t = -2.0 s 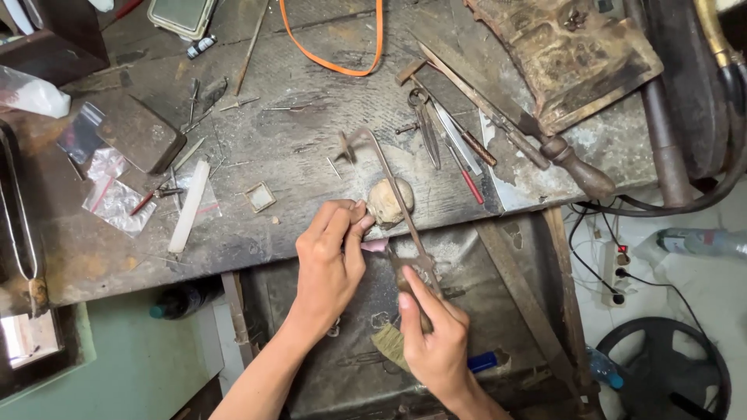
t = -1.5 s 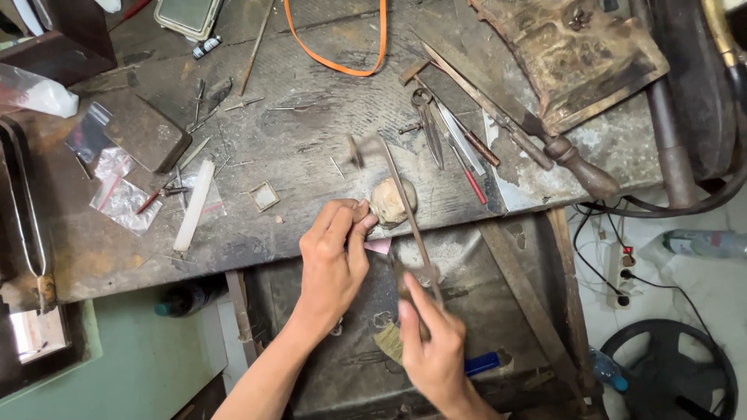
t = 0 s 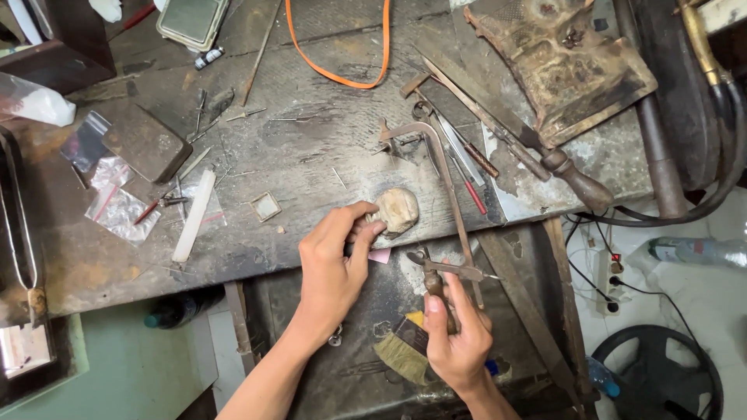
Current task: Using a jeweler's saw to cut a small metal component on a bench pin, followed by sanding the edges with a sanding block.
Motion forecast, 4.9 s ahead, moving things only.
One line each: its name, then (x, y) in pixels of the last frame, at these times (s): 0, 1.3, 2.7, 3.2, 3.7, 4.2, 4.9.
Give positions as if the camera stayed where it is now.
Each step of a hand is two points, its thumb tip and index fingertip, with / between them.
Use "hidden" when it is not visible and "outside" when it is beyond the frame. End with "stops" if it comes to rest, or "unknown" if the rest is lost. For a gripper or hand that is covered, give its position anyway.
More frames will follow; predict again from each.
jeweler's saw: (456, 213) (452, 217) (418, 235) (414, 220) (424, 246) (417, 233) (471, 237)
left hand: (376, 222)/(375, 213) (373, 229)/(368, 210) (362, 229)/(372, 220) (361, 229)/(371, 225) (366, 229)/(371, 233) (367, 227)/(370, 233) (364, 226)/(369, 216)
right hand: (433, 303)/(446, 270) (428, 304)/(443, 276) (412, 322)/(414, 292) (413, 310)/(414, 280) (416, 335)/(419, 304) (411, 323)/(413, 292) (445, 319)/(453, 295)

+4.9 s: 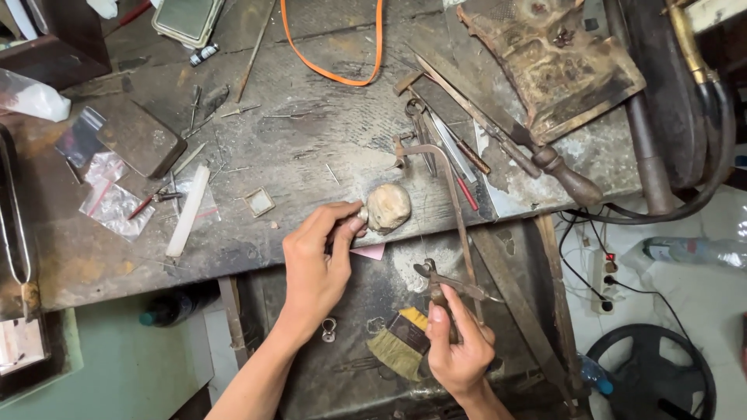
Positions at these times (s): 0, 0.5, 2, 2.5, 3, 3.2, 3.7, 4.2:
jeweler's saw: (462, 232) (461, 231) (442, 233) (434, 238) (410, 242) (398, 253) (375, 270) (403, 258)
small silver ring: (363, 215) (363, 222) (339, 217) stops
long white stick: (188, 211) (188, 211) (188, 211) (188, 211) (184, 208) (229, 227) (340, 288) (212, 221)
left hand: (356, 220)/(361, 210) (360, 230)/(363, 214) (376, 303)/(370, 297) (329, 292)/(311, 253) (180, 222)/(168, 208) (215, 244)/(213, 215) (327, 298)/(342, 273) (222, 231)/(202, 213)
right hand: (436, 313)/(444, 290) (436, 310)/(444, 287) (428, 314)/(433, 293) (423, 317)/(430, 296) (415, 321)/(420, 300) (409, 324)/(414, 302) (401, 333)/(403, 316) (412, 330)/(414, 310)

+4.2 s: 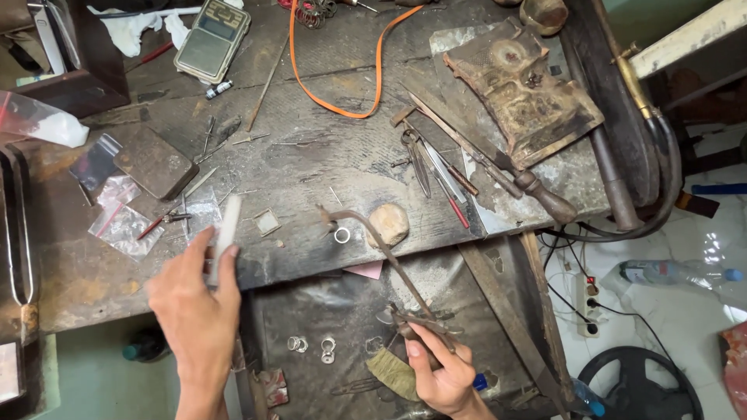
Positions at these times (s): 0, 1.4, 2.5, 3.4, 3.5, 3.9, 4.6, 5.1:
jeweler's saw: (402, 273) (445, 253) (406, 248) (408, 249) (414, 264) (411, 256) (404, 236) (411, 253)
small silver ring: (342, 234) (361, 225) (367, 234) stops
left hand: (233, 249)/(215, 232) (361, 234)/(357, 206) (364, 242)/(364, 239) stops
right hand: (412, 342)/(414, 323) (431, 333)/(437, 308) (404, 326)/(404, 299) (404, 329)/(404, 302) (408, 346)/(408, 319) (408, 343)/(409, 312) (401, 318)/(400, 288) (409, 339)/(409, 307)

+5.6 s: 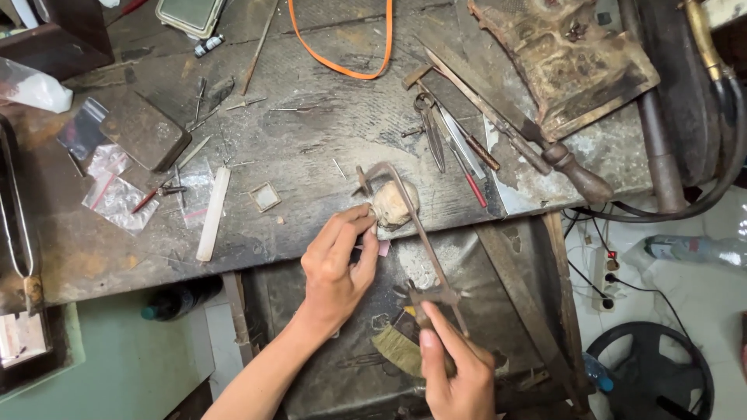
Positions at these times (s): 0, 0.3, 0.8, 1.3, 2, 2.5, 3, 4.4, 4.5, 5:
jeweler's saw: (427, 246) (423, 238) (423, 237) (413, 214) (419, 227) (415, 226) (425, 241) (420, 247) (416, 229) (456, 234)
left hand: (369, 228)/(371, 223) (369, 228)/(372, 223) (369, 228)/(372, 225) (370, 230)/(371, 225) (370, 229)/(373, 224) (370, 228)/(371, 225) (369, 226)/(371, 223) (369, 227)/(371, 224) (369, 228)/(371, 226) (373, 225)/(371, 206)
right hand: (427, 336)/(425, 304) (420, 330)/(420, 296) (424, 330)/(426, 297) (413, 302)/(411, 270) (418, 314)/(417, 283) (415, 316)/(415, 284) (427, 335)/(428, 301) (416, 338)/(416, 307) (409, 321)/(412, 289) (439, 330)/(445, 301)

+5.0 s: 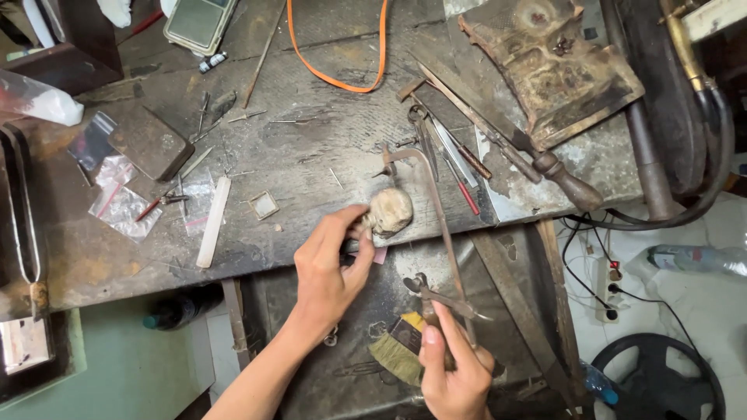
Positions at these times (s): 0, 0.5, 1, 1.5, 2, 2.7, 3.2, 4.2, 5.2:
jeweler's saw: (447, 239) (453, 243) (430, 241) (423, 241) (414, 241) (415, 247) (416, 241) (410, 239) (403, 215)
right hand: (431, 334)/(437, 305) (439, 332)/(444, 305) (423, 330)/(428, 303) (421, 330)/(422, 302) (407, 324)/(410, 299) (412, 329)/(411, 305) (413, 326)/(412, 299) (405, 323)/(405, 296) (400, 298)/(402, 273)

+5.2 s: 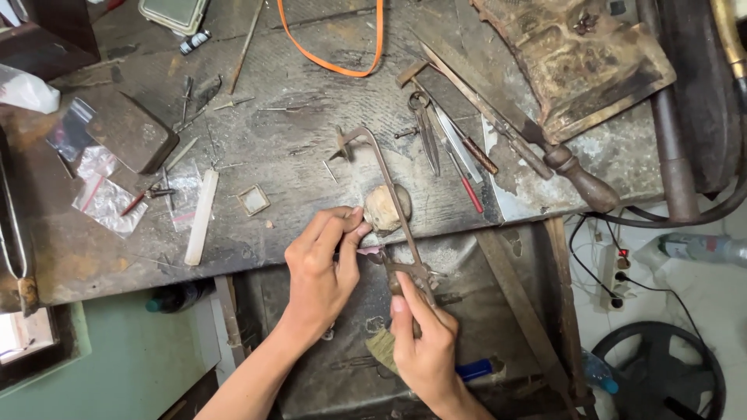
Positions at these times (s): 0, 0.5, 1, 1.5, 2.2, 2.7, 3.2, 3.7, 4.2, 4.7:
jeweler's saw: (402, 213) (405, 235) (413, 237) (402, 214) (402, 215) (405, 219) (410, 237) (407, 228) (409, 235) (414, 246)
right hand: (396, 302)/(399, 275) (402, 322)/(404, 297) (410, 328)/(410, 300) (399, 306)/(401, 277) (401, 305)/(402, 277) (403, 309)/(404, 281) (406, 325)/(407, 295) (403, 317)/(404, 286) (406, 324)/(407, 294) (408, 337)/(411, 307)

